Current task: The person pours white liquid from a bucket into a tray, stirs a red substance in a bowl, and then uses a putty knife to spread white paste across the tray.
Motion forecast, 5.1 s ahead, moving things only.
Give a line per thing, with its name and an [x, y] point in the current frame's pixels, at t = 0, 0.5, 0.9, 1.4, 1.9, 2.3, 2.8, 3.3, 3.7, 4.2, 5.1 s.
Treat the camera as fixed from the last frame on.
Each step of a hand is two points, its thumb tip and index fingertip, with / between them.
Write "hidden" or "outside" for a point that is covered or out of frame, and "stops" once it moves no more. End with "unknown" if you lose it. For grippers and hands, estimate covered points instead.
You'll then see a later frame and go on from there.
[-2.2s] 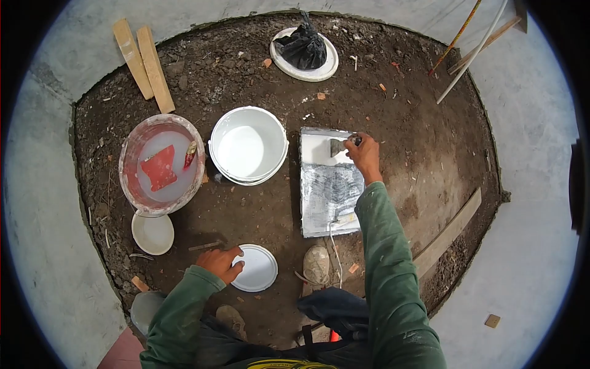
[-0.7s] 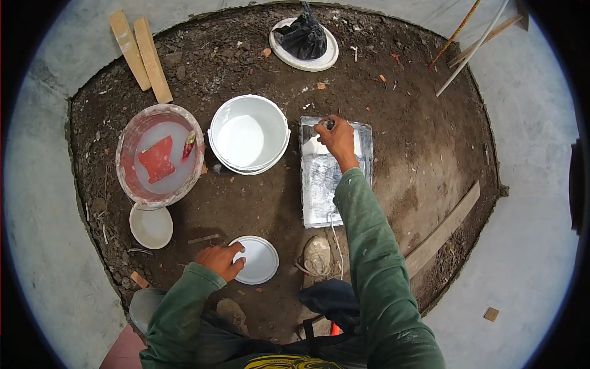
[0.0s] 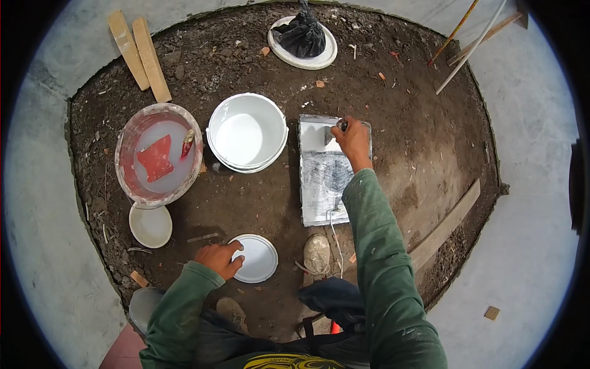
putty knife with dark handle: [335, 131] [318, 127] [321, 127] [319, 128] [336, 129] [353, 132] [367, 135] [375, 135] [377, 133] [376, 138] [351, 132]
right hand: [334, 130]/[342, 125] [316, 127]/[325, 124] [321, 126]/[325, 125] [321, 126]/[323, 126] [340, 126]/[344, 124] [358, 128]/[363, 128] [373, 132]/[381, 127] [377, 132]/[385, 129] [376, 134]/[384, 129] [375, 137]/[384, 132] [358, 128]/[360, 130]

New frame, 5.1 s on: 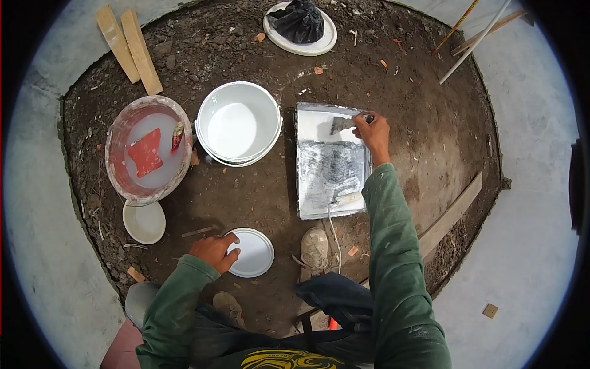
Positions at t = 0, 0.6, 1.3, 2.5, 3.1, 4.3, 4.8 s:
putty knife with dark handle: [350, 122] [336, 120] [326, 120] [316, 120] [321, 117] [358, 123] [373, 136]
right hand: [358, 118]/[360, 119] [339, 116]/[343, 117] [329, 117]/[331, 118] [319, 118]/[322, 116] [324, 115]/[328, 113] [360, 121]/[367, 117] [380, 129]/[380, 135]

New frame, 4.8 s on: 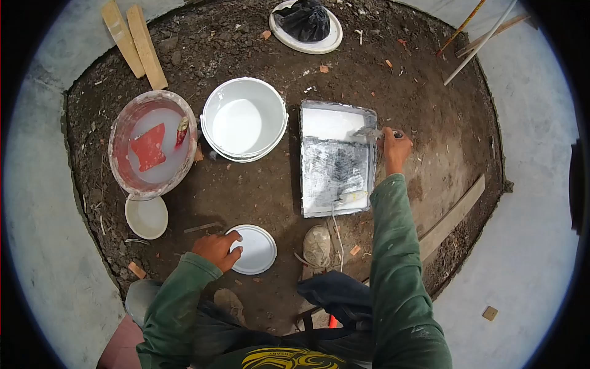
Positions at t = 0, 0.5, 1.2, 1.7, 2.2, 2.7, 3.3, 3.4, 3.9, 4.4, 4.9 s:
putty knife with dark handle: [378, 135] [370, 128] [372, 121] [347, 118] [324, 115] [319, 111] [333, 109] [331, 110] [324, 113] [351, 118] [365, 121]
right hand: [385, 128]/[385, 134] [377, 125]/[377, 126] [371, 118]/[380, 116] [351, 113]/[358, 112] [325, 112]/[335, 108] [317, 108]/[325, 111] [337, 105]/[342, 105] [337, 106]/[341, 105] [327, 110]/[335, 106] [356, 113]/[360, 116] [371, 116]/[376, 119]

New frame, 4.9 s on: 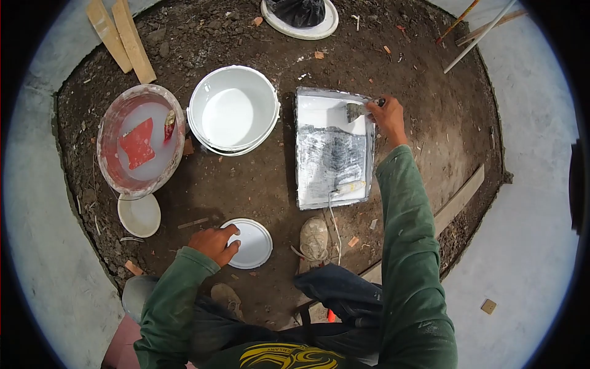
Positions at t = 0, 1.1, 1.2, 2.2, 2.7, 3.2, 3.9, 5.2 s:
putty knife with dark handle: [363, 109] [373, 109] [374, 109] [371, 114] [355, 111] [364, 111] [377, 112] [390, 121]
small cream plastic bowl: [139, 214] [139, 214] [139, 214] [139, 214] [139, 214] [139, 212] [145, 212] [318, 149]
right hand: [369, 104]/[375, 106] [376, 108]/[387, 100] [376, 109]/[385, 101] [373, 110]/[382, 108] [358, 108]/[366, 105] [369, 111]/[377, 106] [374, 112]/[383, 108] [392, 123]/[397, 118]

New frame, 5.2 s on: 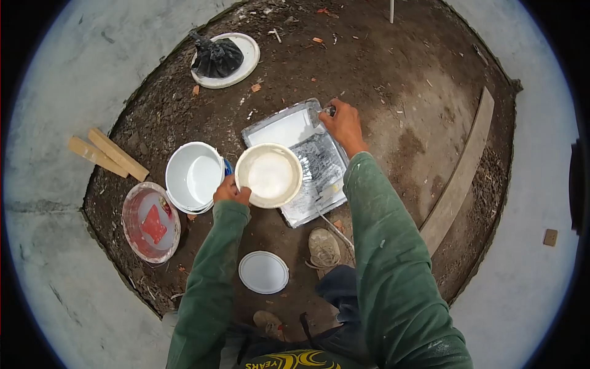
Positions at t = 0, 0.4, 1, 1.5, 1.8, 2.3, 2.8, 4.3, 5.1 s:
putty knife with dark handle: [322, 113] [323, 116] [321, 117] [322, 116] [321, 117] [320, 117] [319, 116] [279, 126] [256, 136]
small cream plastic bowl: [268, 175] [263, 136] [265, 118] [270, 112] [270, 112] [269, 114] [264, 118] [209, 264] [188, 284]
left hand: [245, 189]/[238, 177] [237, 143]/[228, 131] [239, 121]/[230, 110] [242, 114]/[235, 102] [241, 115]/[234, 102] [241, 117]/[234, 105] [239, 122]/[231, 108] [212, 281]/[202, 274] [203, 297]/[196, 301]
right hand: [323, 115]/[329, 106] [324, 120]/[332, 111] [322, 121]/[329, 114] [324, 121]/[330, 113] [324, 122]/[329, 113] [322, 122]/[329, 114] [321, 120]/[328, 113] [275, 124]/[287, 118] [252, 133]/[263, 129]

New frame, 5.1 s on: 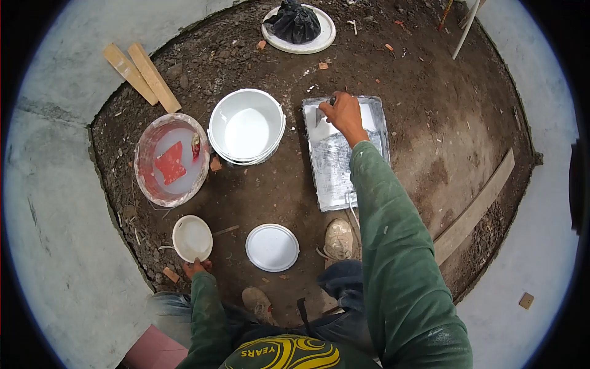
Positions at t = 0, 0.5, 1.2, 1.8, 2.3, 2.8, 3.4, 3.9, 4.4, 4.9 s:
putty knife with dark handle: [324, 110] [321, 109] [324, 113] [336, 114] [341, 115] [343, 116] [351, 109] [324, 110] [323, 107] [344, 109]
small cream plastic bowl: [193, 239] [195, 240] [219, 245] stops
small white paint bucket lid: [272, 247] [272, 247] [279, 249] [270, 266] [256, 251] [256, 231] [229, 123] [242, 124] stops
left hand: [196, 257]/[186, 258] [197, 257]/[189, 259] [278, 235]/[283, 224] [253, 272]/[257, 262] [248, 270]/[242, 258] [237, 260]/[220, 236] [205, 155]/[185, 139] [222, 155]/[198, 138] [228, 156]/[204, 135] [227, 162]/[210, 139]
right hand: [323, 105]/[332, 106] [322, 105]/[329, 106] [326, 109]/[333, 104] [337, 110]/[344, 108] [344, 109]/[350, 110] [347, 111]/[353, 112] [356, 104]/[361, 105] [325, 107]/[332, 107] [322, 105]/[332, 104] [346, 105]/[354, 103]

